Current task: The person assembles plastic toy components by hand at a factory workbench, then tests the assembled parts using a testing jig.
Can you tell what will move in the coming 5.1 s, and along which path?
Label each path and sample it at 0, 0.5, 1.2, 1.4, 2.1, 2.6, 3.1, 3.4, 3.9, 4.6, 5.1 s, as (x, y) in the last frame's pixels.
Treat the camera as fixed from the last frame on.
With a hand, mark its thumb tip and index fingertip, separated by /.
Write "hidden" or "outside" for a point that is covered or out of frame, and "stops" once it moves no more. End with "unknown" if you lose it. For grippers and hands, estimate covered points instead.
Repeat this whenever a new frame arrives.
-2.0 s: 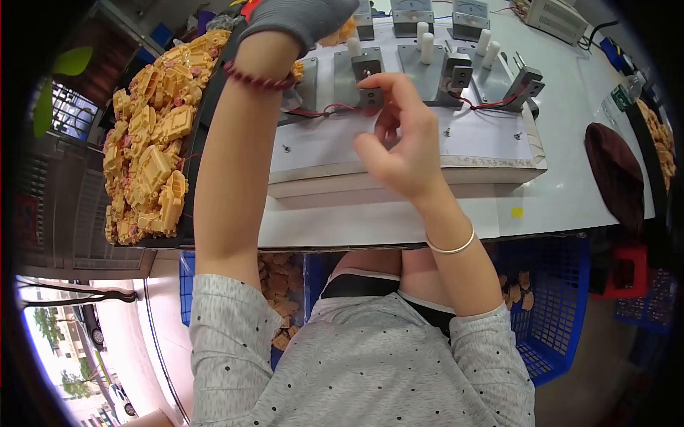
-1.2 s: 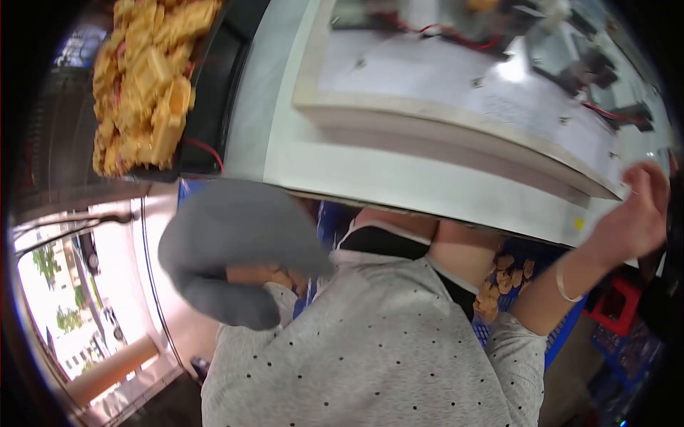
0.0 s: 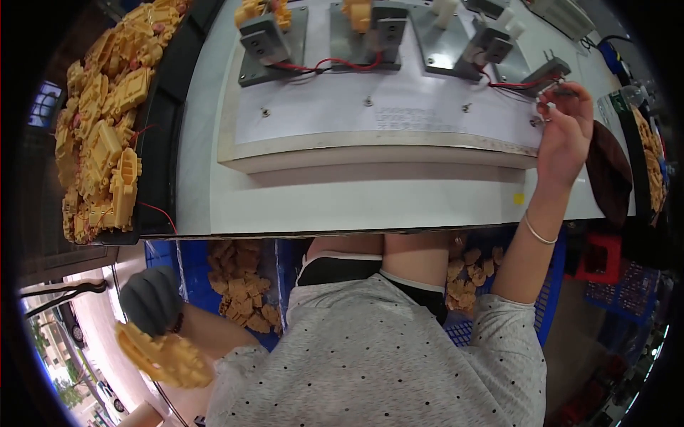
yellow plastic toy gearbox: (164, 357) (502, 3) (527, 37) stops
left hand: (143, 314)/(154, 312) outside (554, 161)/(555, 127) (323, 128)/(300, 118) (294, 116)/(271, 126) (390, 122)/(370, 116) (257, 50)/(240, 37) (232, 25)/(257, 13) (243, 39)/(262, 16) (265, 99)/(232, 62) (272, 128)/(250, 116)
right hand: (558, 108)/(565, 80) (537, 109)/(554, 89) (546, 132)/(561, 107) (523, 130)/(533, 122) (531, 135)/(540, 128) (532, 137)/(538, 133) (531, 136)/(537, 132) (532, 137)/(539, 133) (532, 138)/(539, 134) (542, 138)/(545, 123) (542, 141)/(546, 124)

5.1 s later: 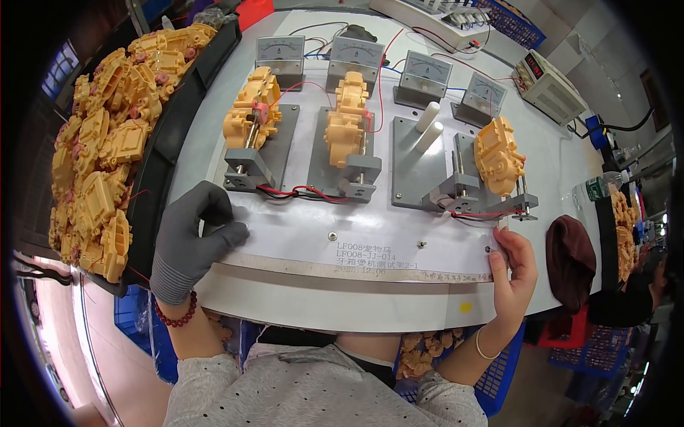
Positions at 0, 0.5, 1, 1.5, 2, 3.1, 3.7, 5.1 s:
yellow plastic toy gearbox: (346, 117) (346, 117) (346, 117) (346, 117) (346, 117) (218, 129) (614, 299) (584, 266)
left hand: (244, 231)/(225, 216) (314, 254)/(295, 246) (332, 232)/(313, 221) (336, 235)/(322, 221) (337, 241)/(330, 234) (401, 204)/(414, 139) (283, 311)/(285, 275) (243, 218)/(239, 215)
right hand: (494, 253)/(501, 235) (496, 247)/(502, 233) (499, 247)/(504, 233) (496, 248)/(500, 235) (492, 248)/(493, 243) (357, 339)/(459, 226) (611, 296)/(610, 289) (492, 244)/(494, 240)

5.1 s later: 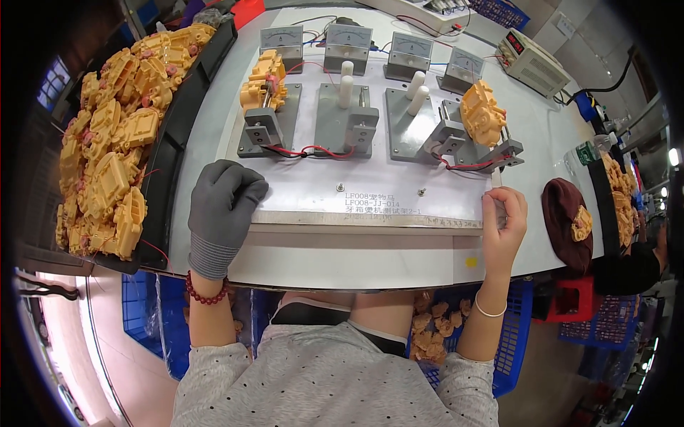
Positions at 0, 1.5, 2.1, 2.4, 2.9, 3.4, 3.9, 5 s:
yellow plastic toy gearbox: (264, 83) (65, 156) (108, 125) (100, 126) hidden hidden hidden hidden
yellow plastic toy gearbox: (482, 113) (482, 113) (482, 113) (482, 113) (482, 113) (477, 129) outside hidden
left hand: (256, 184)/(252, 182) (89, 194)/(65, 201) (92, 126)/(84, 115) (90, 130)/(74, 114) (299, 44)/outside (502, 128)/(477, 117) outside (198, 311)/(198, 310)
right hand: (489, 199)/(490, 196) (312, 226)/(326, 163) (391, 260)/(397, 236) (458, 267)/(464, 250) (502, 188)/(526, 165) (488, 179)/(507, 159) (492, 188)/(511, 172) (292, 199)/(295, 131)

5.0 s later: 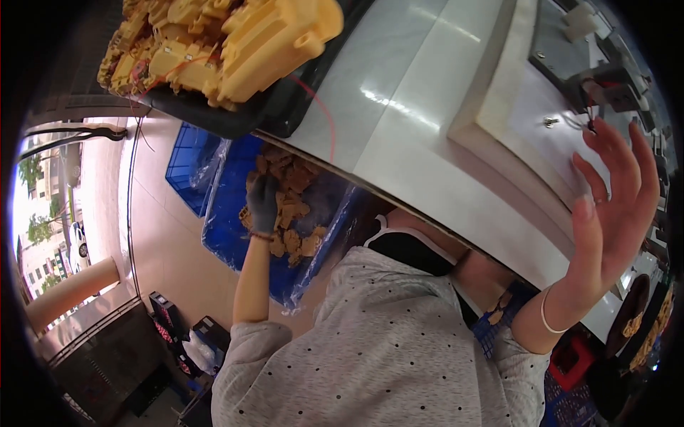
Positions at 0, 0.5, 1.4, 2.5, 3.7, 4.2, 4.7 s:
yellow plastic toy gearbox: hidden hidden hidden hidden hidden (627, 64) (643, 105)
left hand: (275, 182)/(274, 180) (300, 211)/(291, 204) unknown
right hand: (600, 189)/(633, 127) (606, 135)/(631, 90) (567, 135)/(597, 82) (654, 197)/(653, 176) (618, 215)/(648, 184) (615, 215)/(644, 182) (629, 241)/(664, 247)

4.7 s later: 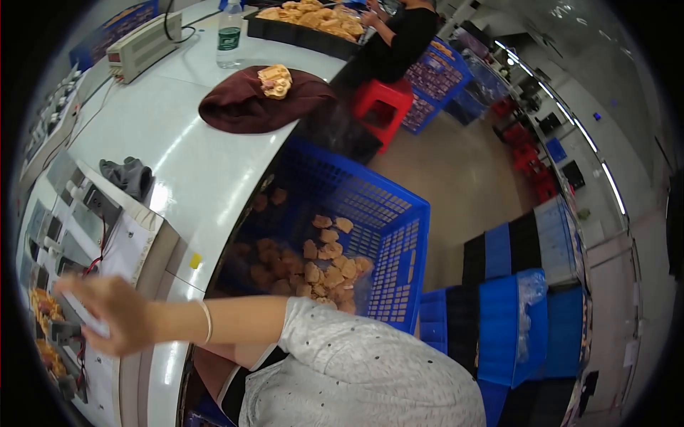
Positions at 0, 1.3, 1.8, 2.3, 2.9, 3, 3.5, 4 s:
yellow plastic toy gearbox: hidden hidden hidden hidden outside (126, 424) (48, 162) (56, 184)
right hand: (94, 325)/(64, 284) (105, 218)/(102, 186) (105, 219)/(100, 190) (104, 230)/(95, 200) (104, 229)/(93, 201) (112, 222)/(101, 193) (109, 234)/(97, 203) (108, 240)/(96, 208)

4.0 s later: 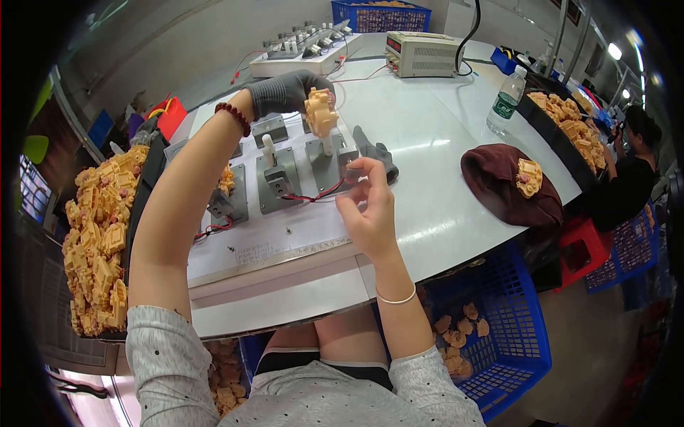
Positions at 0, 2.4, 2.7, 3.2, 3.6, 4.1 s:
yellow plastic toy gearbox: (321, 112) (320, 136) stops
left hand: (322, 116)/(327, 109) (267, 321)/(265, 270) unknown
right hand: (343, 197)/(351, 167) (346, 208)/(354, 195) (346, 209)/(355, 208) (359, 208)/(365, 208) (367, 212)/(371, 213) (370, 212)/(372, 213)

